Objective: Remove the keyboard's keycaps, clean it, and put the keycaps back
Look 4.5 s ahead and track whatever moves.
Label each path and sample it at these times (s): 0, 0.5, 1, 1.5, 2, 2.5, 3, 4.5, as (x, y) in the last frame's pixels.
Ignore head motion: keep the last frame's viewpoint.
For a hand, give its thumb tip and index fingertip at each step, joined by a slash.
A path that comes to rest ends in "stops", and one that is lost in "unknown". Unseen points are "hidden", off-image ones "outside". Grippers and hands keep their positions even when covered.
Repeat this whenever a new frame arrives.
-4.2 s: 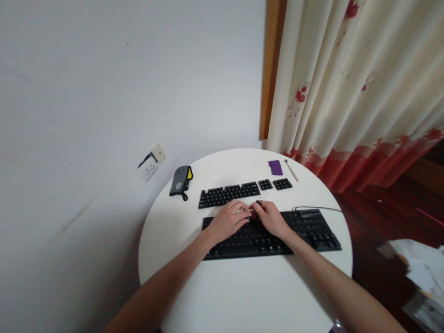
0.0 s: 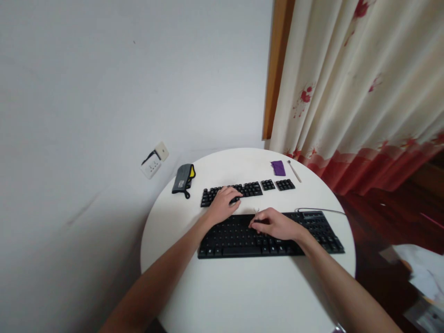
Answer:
wire keycap puller: (257, 221) (261, 232) (260, 209) (263, 201) (269, 196) (270, 196) (270, 197) (274, 206)
black keycap: hidden hidden (257, 224) (254, 211) (243, 198) (244, 202) (239, 199) hidden
left hand: (240, 201)/(244, 197) (246, 213)/(249, 216) (248, 210)/(250, 212) (253, 215)/(257, 210) (250, 202)/(250, 198) (246, 205)/(245, 196) (242, 202)/(240, 189) (261, 221)/(263, 216)
right hand: (253, 227)/(256, 235) (255, 241)/(261, 249) (255, 213)/(257, 224) (257, 202)/(256, 210) (263, 195)/(259, 205) (264, 194)/(261, 204) (264, 194)/(260, 204) (268, 208)/(268, 218)

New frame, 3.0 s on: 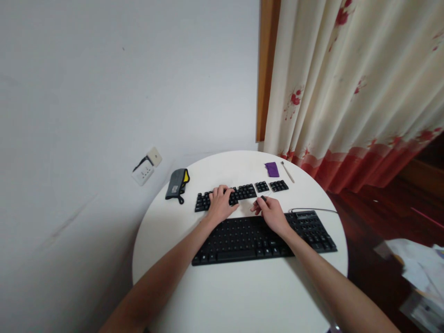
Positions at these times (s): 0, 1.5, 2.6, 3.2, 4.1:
wire keycap puller: (264, 199) (267, 208) (269, 200) (269, 201) (276, 196)
black keycap: hidden (256, 219) (240, 197) (240, 201) hidden
left hand: (237, 205)/(235, 192) (254, 224)/(257, 218) (246, 201)/(246, 199) (243, 205)/(242, 194) (251, 209)/(252, 205)
right hand: (257, 196)/(254, 206) (262, 210)/(262, 221) (264, 197)/(260, 205) (263, 199)/(259, 207) (270, 194)/(265, 202)

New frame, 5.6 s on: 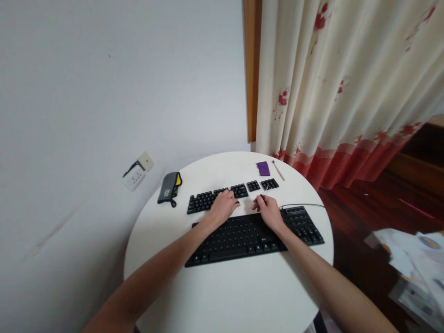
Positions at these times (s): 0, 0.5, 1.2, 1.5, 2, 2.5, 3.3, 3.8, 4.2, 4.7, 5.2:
wire keycap puller: (262, 197) (263, 197) (263, 196) (269, 192) (272, 192) (270, 193) (271, 193) (271, 193) (271, 194) (300, 184) (291, 218)
black keycap: hidden hidden hidden hidden hidden (267, 242) (249, 198) (242, 198) (242, 198) (235, 199) hidden
left hand: (240, 205)/(238, 205) (240, 205)/(238, 198) (238, 200)/(235, 192) (265, 239)/(267, 232) (271, 242)/(270, 239) (270, 243)/(270, 239) (249, 202)/(248, 200) (246, 200)/(245, 198) (246, 200)/(244, 198) (240, 197)/(242, 200) (271, 228)/(275, 233)
right hand: (257, 195)/(254, 203) (257, 195)/(254, 204) (258, 194)/(255, 202) (265, 190)/(260, 197) (268, 188)/(264, 196) (266, 190)/(262, 197) (267, 190)/(262, 197) (266, 190)/(262, 198) (266, 190)/(262, 197) (295, 179)/(285, 183) (291, 219)/(287, 222)

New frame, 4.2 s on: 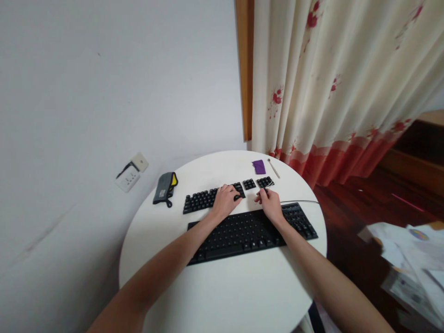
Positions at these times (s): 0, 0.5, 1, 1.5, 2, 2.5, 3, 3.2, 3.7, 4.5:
wire keycap puller: (266, 191) (293, 181) (285, 215) (282, 214) (277, 200) (273, 201) (278, 201) (278, 201) (279, 202) (297, 210)
black keycap: hidden hidden hidden hidden (267, 215) (266, 212) (253, 193) stops
left hand: (241, 198)/(240, 196) (235, 196)/(237, 198) (266, 225)/(270, 230) (268, 226)/(277, 227) (268, 219)/(268, 214) (262, 219)/(269, 217) (256, 196)/(254, 194) (254, 195)/(252, 193) (254, 195)/(253, 193) (278, 214)/(281, 219)
right hand: (261, 188)/(257, 195) (289, 177)/(279, 180) (284, 215)/(281, 219) (280, 217)/(281, 225) (273, 201)/(272, 209) (269, 202)/(268, 210) (274, 200)/(271, 211) (274, 200)/(271, 211) (275, 200)/(271, 211) (295, 213)/(295, 220)

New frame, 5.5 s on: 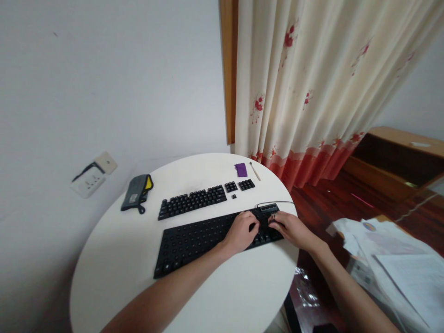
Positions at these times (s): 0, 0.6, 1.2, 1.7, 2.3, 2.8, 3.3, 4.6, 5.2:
wire keycap puller: (273, 218) (266, 205) (272, 207) (276, 208) (284, 209) (297, 204) (277, 216) (279, 210) (277, 206)
black keycap: hidden (260, 217) (264, 218) (245, 192) stops
left hand: (258, 224)/(262, 229) (261, 226)/(261, 217) (263, 226)/(266, 223) (248, 195)/(247, 193) (247, 193)/(241, 195) (249, 191)/(242, 194) (271, 225)/(270, 228) (269, 225)/(274, 227) (267, 224)/(273, 219)
right hand: (270, 224)/(267, 226) (264, 207)/(264, 216) (267, 208)/(267, 218) (275, 207)/(270, 216) (281, 208)/(277, 216) (293, 204)/(288, 211) (277, 219)/(274, 224) (277, 211)/(279, 220) (273, 207)/(273, 215)

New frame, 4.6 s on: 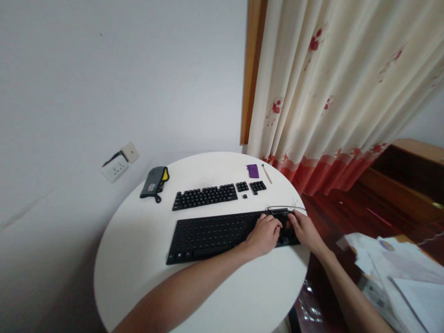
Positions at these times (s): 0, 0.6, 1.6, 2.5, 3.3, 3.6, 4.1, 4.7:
wire keycap puller: (291, 214) (290, 210) (289, 213) (306, 210) (296, 218) (296, 214) (301, 207) (298, 211)
black keycap: hidden (284, 220) (261, 194) (261, 192) (260, 191) (260, 191) (260, 191) hidden
black keycap: hidden hidden hidden hidden hidden hidden (292, 217) (266, 191)
left hand: (280, 228)/(285, 231) (278, 227)/(285, 222) (264, 195)/(261, 189) (263, 195)/(261, 183) (279, 220)/(283, 218) (280, 220)/(285, 218) (290, 223)/(295, 220) (270, 194)/(269, 192)
right hand: (289, 214)/(290, 224) (285, 211)/(284, 218) (288, 212)/(283, 220) (305, 212)/(300, 218) (295, 222)/(293, 227) (294, 212)/(294, 222) (298, 207)/(294, 214) (297, 209)/(291, 217)

